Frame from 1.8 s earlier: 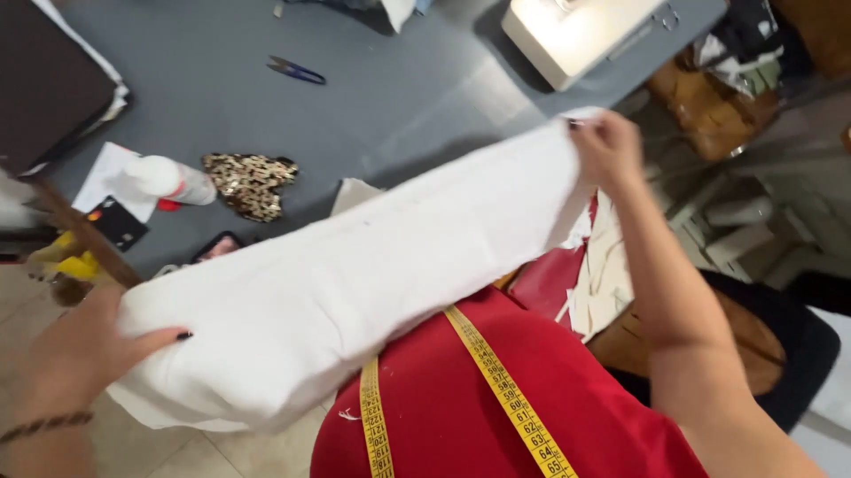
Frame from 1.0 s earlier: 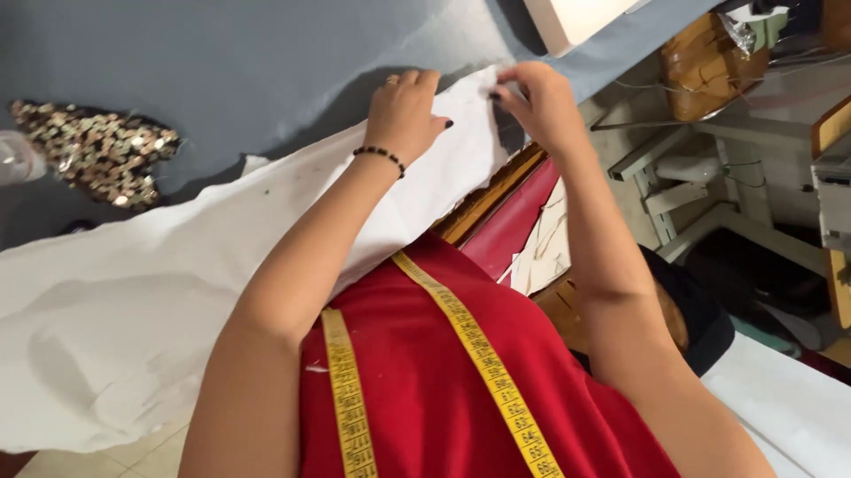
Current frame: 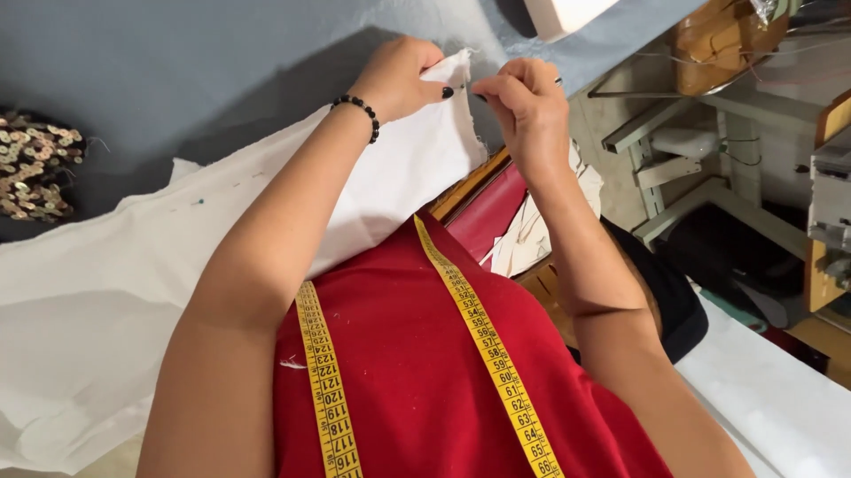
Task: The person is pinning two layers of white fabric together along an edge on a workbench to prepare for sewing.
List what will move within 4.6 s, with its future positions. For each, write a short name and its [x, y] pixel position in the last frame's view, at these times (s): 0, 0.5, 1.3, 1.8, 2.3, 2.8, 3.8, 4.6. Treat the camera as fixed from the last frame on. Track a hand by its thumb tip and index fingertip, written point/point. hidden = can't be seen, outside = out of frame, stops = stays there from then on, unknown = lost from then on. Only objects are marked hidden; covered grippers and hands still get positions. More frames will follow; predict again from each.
green-headed straight pin: [460, 85] [462, 86] [465, 89] [463, 98] [461, 107] [460, 118] [473, 155] hidden
left hand: [444, 91]/[411, 75] [448, 92]/[423, 87] [451, 94]/[440, 80] [452, 96]/[410, 84] [474, 91]/[444, 83] [432, 113]/[466, 99] [425, 128]/[434, 130] [421, 128]/[427, 135]
right hand: [491, 92]/[475, 84] [491, 78]/[483, 80] [495, 85]/[488, 86] [489, 78]/[491, 90] [529, 81]/[529, 90] [499, 108]/[495, 106] [468, 135]/[465, 130] [456, 135]/[456, 138]

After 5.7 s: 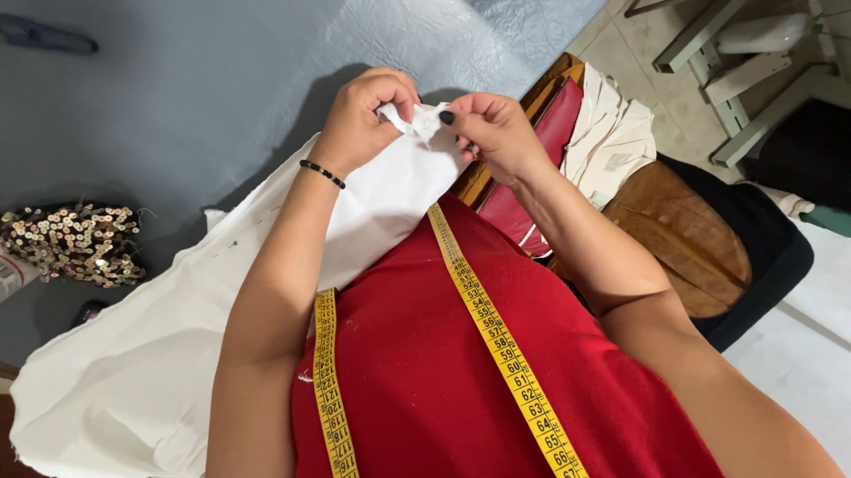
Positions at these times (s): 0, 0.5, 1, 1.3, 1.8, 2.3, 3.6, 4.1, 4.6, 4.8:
white fabric layers: [226, 285] [226, 281] [224, 283] [224, 282] [224, 265] [228, 254] [222, 263] [221, 279] [221, 293] [220, 295]
green-headed straight pin: hidden hidden [444, 82] [444, 84] hidden hidden [432, 17] stops
left hand: [407, 118]/[407, 121] [416, 103]/[430, 83] [432, 81]/[428, 74] [430, 80]/[432, 77] [409, 80]/[431, 68] [400, 85]/[429, 76] [424, 70]/[420, 70] [434, 68]/[399, 72] [433, 66]/[391, 59] [432, 69]/[391, 64]
right hand: [446, 117]/[444, 119] [471, 79]/[460, 76] [457, 75]/[455, 79] [441, 89]/[443, 81] [453, 70]/[451, 62] [436, 105]/[430, 90] [442, 75]/[440, 79] [447, 77]/[453, 87] [471, 80]/[455, 61] [468, 83]/[449, 73]

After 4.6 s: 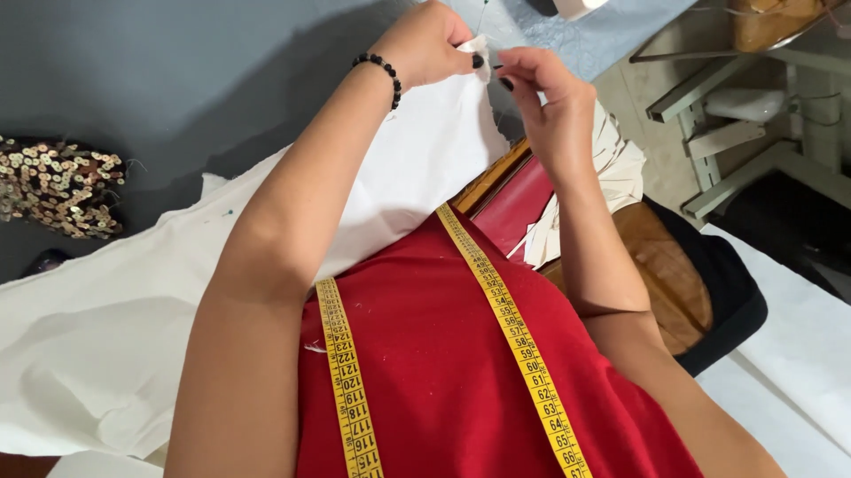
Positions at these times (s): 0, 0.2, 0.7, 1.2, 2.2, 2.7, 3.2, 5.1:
white fabric layers: [215, 259] [214, 261] [212, 256] [213, 256] [214, 258] [213, 260] [214, 263] [228, 247]
left hand: [472, 63]/[436, 47] [470, 66]/[435, 52] [477, 65]/[453, 70] [485, 66]/[432, 44] [480, 66]/[441, 57] [481, 74]/[445, 70] [480, 70]/[450, 74] [488, 49]/[474, 57]
right hand: [514, 80]/[504, 58] [509, 83]/[494, 69] [491, 70]/[502, 59] [498, 74]/[499, 70] [498, 61]/[523, 60] [492, 63]/[514, 56] [495, 81]/[490, 64] outside

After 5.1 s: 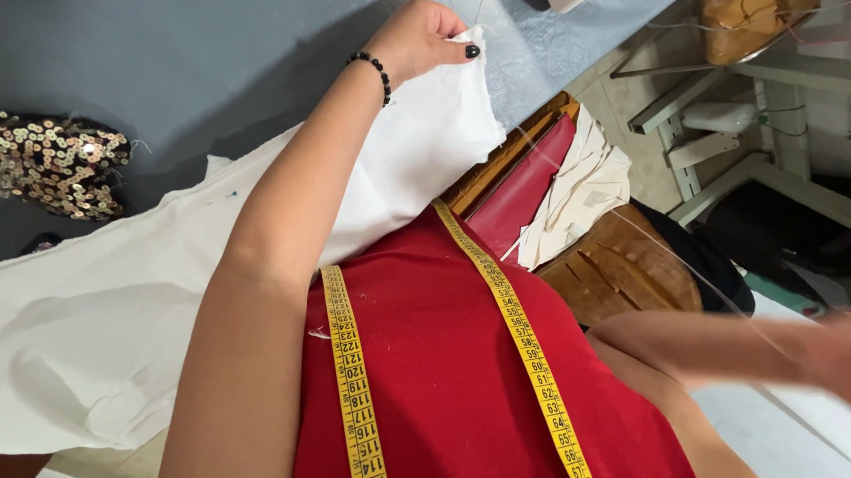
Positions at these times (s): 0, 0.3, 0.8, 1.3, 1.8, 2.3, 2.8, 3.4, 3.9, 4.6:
sewing needle with white thread: hidden hidden hidden [447, 72] [446, 72] [451, 64] [447, 71] [436, 78] [432, 78] [428, 85]
left hand: [477, 54]/[463, 60] [471, 54]/[451, 60] [419, 100]/[393, 99] [423, 91]/[415, 93] [427, 92]/[419, 97] [428, 89]/[423, 82] [427, 89]/[429, 93] [415, 98]/[412, 94] [420, 99]/[410, 89] [416, 101]/[418, 95]
right hand: outside/[841, 267] [491, 77]/[487, 55] [461, 54]/[483, 61] [469, 68]/[456, 66] [461, 69]/[456, 65] [467, 59]/[461, 58] [468, 59]/[455, 65] [462, 68]/[447, 69] [450, 70]/[443, 71] [439, 81]/[433, 80]

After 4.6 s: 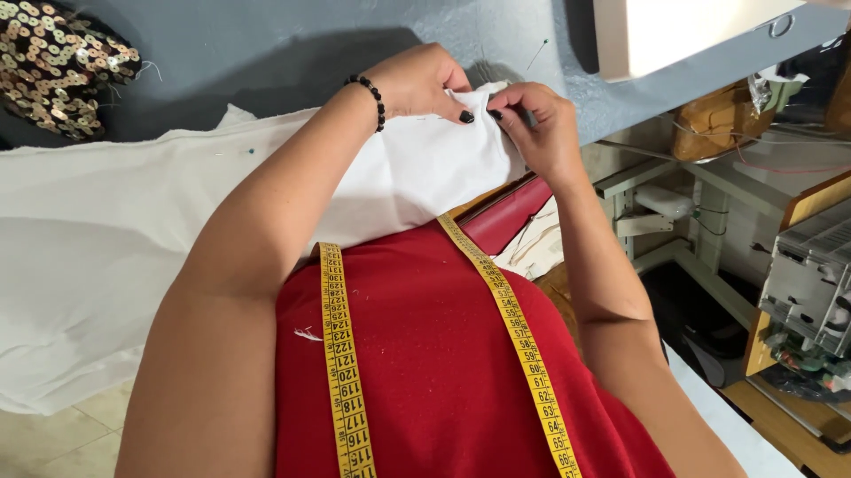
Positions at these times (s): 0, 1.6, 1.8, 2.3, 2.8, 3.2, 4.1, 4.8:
sewing needle with white thread: [484, 110] hidden hidden [482, 101] [475, 111] [472, 109] [463, 112] [435, 122]
left hand: [468, 121]/[469, 115] [466, 125]/[485, 123] [455, 118]/[455, 113] [442, 112]/[419, 107] [437, 125]/[427, 114] [437, 127]/[432, 116] [438, 119]/[418, 118] [436, 120]/[406, 95]
right hand: [495, 109]/[492, 107] [554, 138]/[566, 121] [514, 112]/[527, 118] [513, 105]/[509, 88] [490, 107]/[493, 116] [496, 110]/[482, 98] [482, 112]/[472, 109] [449, 116]/[438, 118]

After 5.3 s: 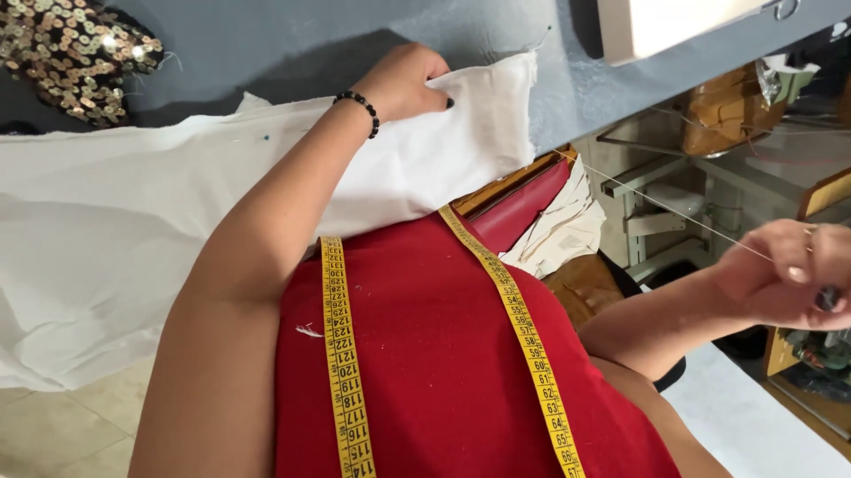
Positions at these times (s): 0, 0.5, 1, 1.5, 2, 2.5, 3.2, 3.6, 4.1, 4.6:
sewing needle with white thread: [806, 247] [822, 199] [463, 100] [451, 101] [452, 102] [449, 108] [441, 108] [425, 119] [736, 223] [762, 194]
left hand: [440, 103]/[427, 98] [442, 111]/[410, 92] [423, 116]/[394, 97] [425, 118]/[399, 95] [427, 111]/[412, 104] [431, 116]/[425, 119] [430, 114]/[420, 117] [430, 109]/[403, 104] [406, 103]/[382, 90] [413, 99]/[406, 98]
right hand: [840, 298]/[838, 302] outside [486, 99]/[473, 94] [463, 98]/[459, 93] [477, 100]/[463, 96] [462, 103]/[457, 101] [454, 108]/[448, 88] [453, 111]/[448, 109] [820, 214]/[820, 206] [764, 115]/[778, 105]

